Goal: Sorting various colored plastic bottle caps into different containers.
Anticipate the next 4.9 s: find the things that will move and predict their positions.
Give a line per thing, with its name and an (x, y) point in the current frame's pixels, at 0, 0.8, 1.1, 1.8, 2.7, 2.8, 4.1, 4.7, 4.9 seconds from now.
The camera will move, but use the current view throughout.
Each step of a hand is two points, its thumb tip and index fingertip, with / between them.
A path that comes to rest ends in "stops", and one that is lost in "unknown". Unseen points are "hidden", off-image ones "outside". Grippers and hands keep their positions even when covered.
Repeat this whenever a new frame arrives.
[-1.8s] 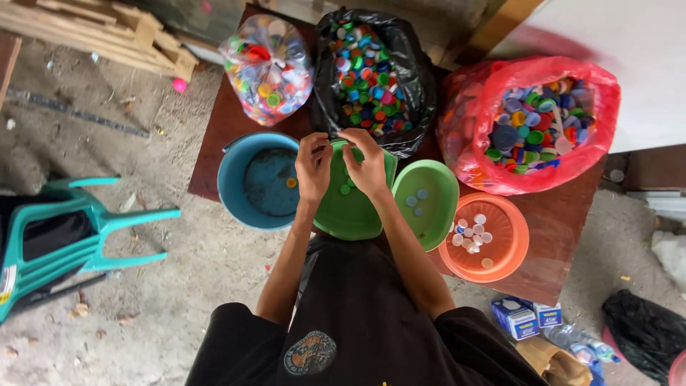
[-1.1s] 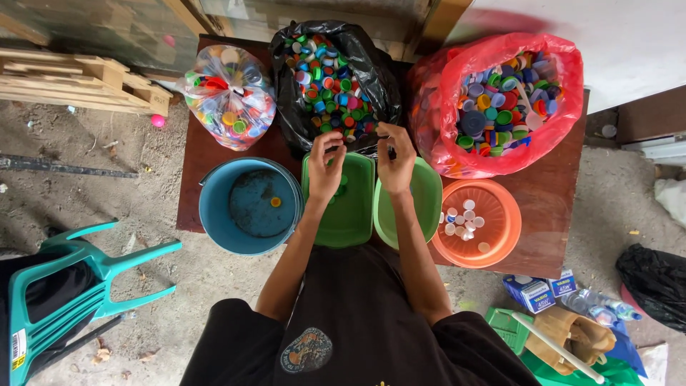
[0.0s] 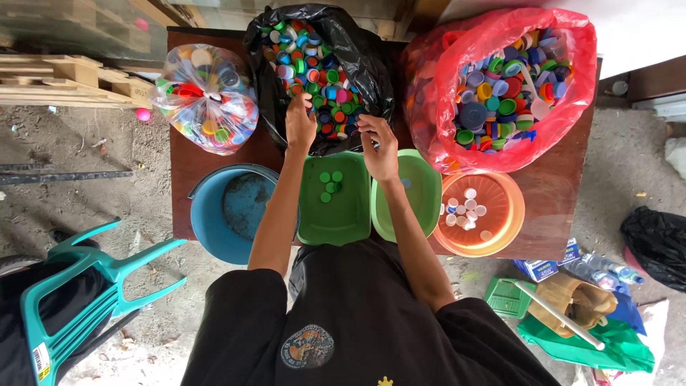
light blue bottle cap: hidden (330, 112) (341, 116) (357, 146) (395, 178) (404, 181) (396, 179) stops
left hand: (312, 112)/(309, 97) (331, 118)/(327, 105) (339, 123)/(340, 105) (347, 153)/(350, 134) (397, 193)/(395, 176) (403, 192)/(404, 174) (374, 188)/(374, 170) (326, 157)/(322, 132) (325, 155)/(319, 131)
right hand: (364, 133)/(362, 116) (349, 137)/(354, 113) (345, 132)/(348, 106) (357, 163)/(368, 140) (398, 190)/(403, 164) (407, 190)/(410, 170) (397, 186)/(401, 168) (330, 159)/(324, 135) (328, 156)/(322, 139)

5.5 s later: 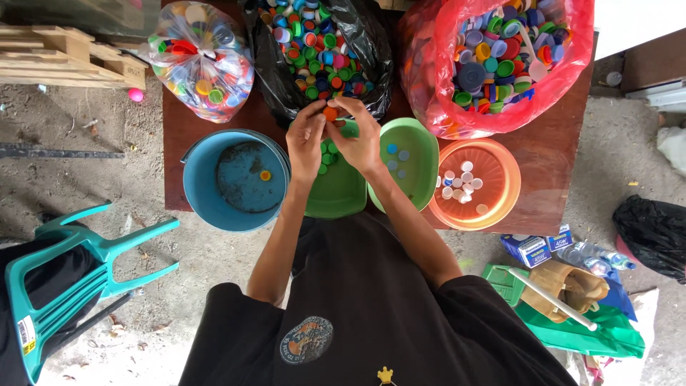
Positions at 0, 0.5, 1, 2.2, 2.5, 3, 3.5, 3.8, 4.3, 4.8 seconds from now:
orange bottle cap: (330, 113) (319, 120) (284, 144) (278, 181) stops
left hand: (321, 117)/(325, 102) (319, 134)/(315, 116) (294, 152)/(283, 137) (256, 171)/(253, 161) (266, 174)/(269, 163) (264, 163)/(268, 154) (279, 174)/(273, 173) (254, 161)/(255, 162) (301, 130)/(299, 129) (315, 95)/(315, 83)
right hand: (327, 121)/(336, 97) (325, 125)/(328, 109) (294, 138)/(291, 131) (266, 149)/(249, 152) (299, 124)/(285, 125) (356, 125)/(345, 119) (372, 128)/(361, 122) (373, 130)/(364, 123) (371, 129)/(362, 122) (351, 108)/(347, 96)

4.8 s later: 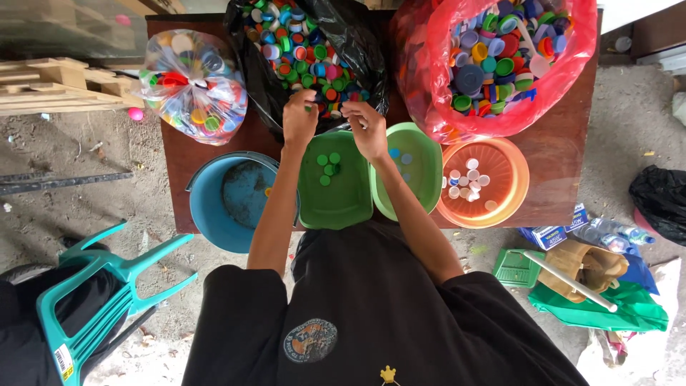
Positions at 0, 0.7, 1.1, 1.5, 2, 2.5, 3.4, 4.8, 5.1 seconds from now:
dark blue bottle cap: hidden (323, 102) (377, 118) (406, 142) (407, 161) (417, 169) (407, 173) hidden hidden
left hand: (314, 104)/(312, 91) (327, 106)/(325, 93) (370, 118)/(373, 104) (393, 142)/(400, 133) (413, 173)/(420, 156) (423, 182)/(427, 163) (405, 171)/(404, 166) (320, 134)/(325, 122) (317, 112)/(319, 102)
right hand: (351, 115)/(346, 103) (373, 115)/(368, 101) (381, 135)/(391, 102) (401, 155)/(412, 131) (415, 159)/(405, 164) (428, 171)/(416, 169) (411, 176)/(412, 170) (347, 138)/(342, 130) (327, 110)/(325, 100)

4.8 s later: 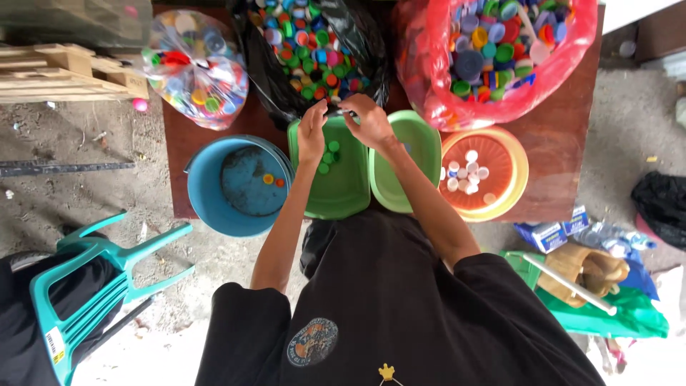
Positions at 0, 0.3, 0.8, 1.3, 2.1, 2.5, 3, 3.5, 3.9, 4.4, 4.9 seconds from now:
red bottle cap: hidden hidden (326, 80) (351, 130) (287, 160) (259, 171) (241, 176) (235, 183) (241, 186) (250, 180) hidden
left hand: (318, 111)/(324, 101) (315, 89)/(318, 80) (319, 97)/(319, 88) (350, 141)/(350, 118) (303, 163)/(286, 145) (275, 173)/(258, 155) (256, 179)/(239, 166) (250, 181)/(235, 173) (254, 181)/(244, 175) (261, 175)/(254, 166) (298, 184)/(295, 182)
right hand: (344, 114)/(340, 104) (326, 89)/(324, 78) (326, 89)/(328, 75) (352, 134)/(357, 124) (303, 155)/(299, 144) (275, 172)/(267, 156) (258, 164)/(254, 162) (250, 170)/(248, 170) (254, 178)/(247, 171) (271, 178)/(255, 170) (298, 187)/(296, 187)

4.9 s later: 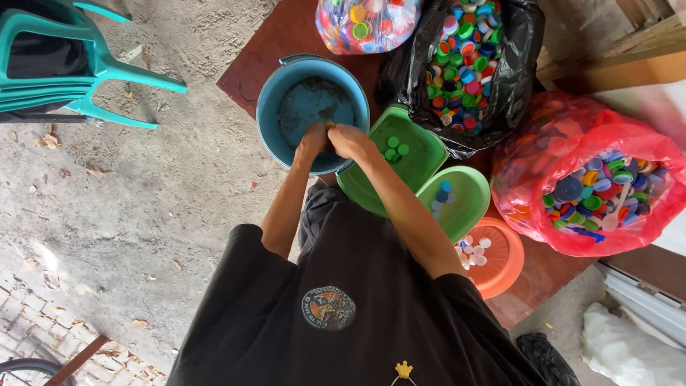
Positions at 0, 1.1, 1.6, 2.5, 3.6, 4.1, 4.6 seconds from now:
dark blue bottle cap: hidden hidden hidden (465, 118) (487, 192) (471, 179) (473, 183)
left hand: (330, 139)/(327, 135) (439, 112)/(449, 106) (439, 111)/(442, 103) (444, 119)/(450, 108) (472, 199)/(489, 181) (457, 176)/(465, 174) (456, 176)/(464, 167)
right hand: (341, 146)/(338, 143) (447, 130)/(452, 112) (446, 119)/(449, 104) (460, 123)/(477, 108) (490, 184)/(492, 177) (469, 184)/(463, 181) (466, 196)/(482, 176)

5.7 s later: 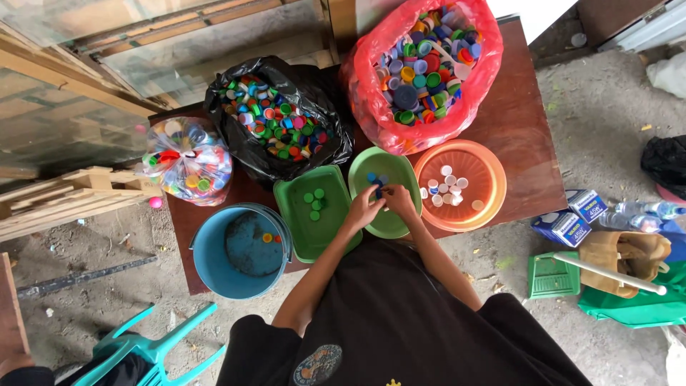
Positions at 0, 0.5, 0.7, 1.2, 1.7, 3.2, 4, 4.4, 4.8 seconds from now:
black bottle cap: hidden hidden hidden hidden (294, 139) (293, 154) (319, 143) (311, 149) (309, 150)
left hand: (384, 198)/(376, 183) (387, 196)/(377, 178) (369, 183)/(368, 174) (282, 141)/(275, 126) (292, 140)/(288, 134) (297, 159)/(288, 146) (278, 172)/(275, 151) (289, 163)/(287, 150) (286, 166)/(280, 151)
right hand: (383, 193)/(381, 189) (386, 184)/(386, 178) (377, 175)/(377, 168) (315, 162)/(310, 154) (293, 147)/(291, 130) (301, 156)/(300, 147) (330, 139)/(320, 134) (318, 152)/(313, 139) (314, 154)/(310, 139)

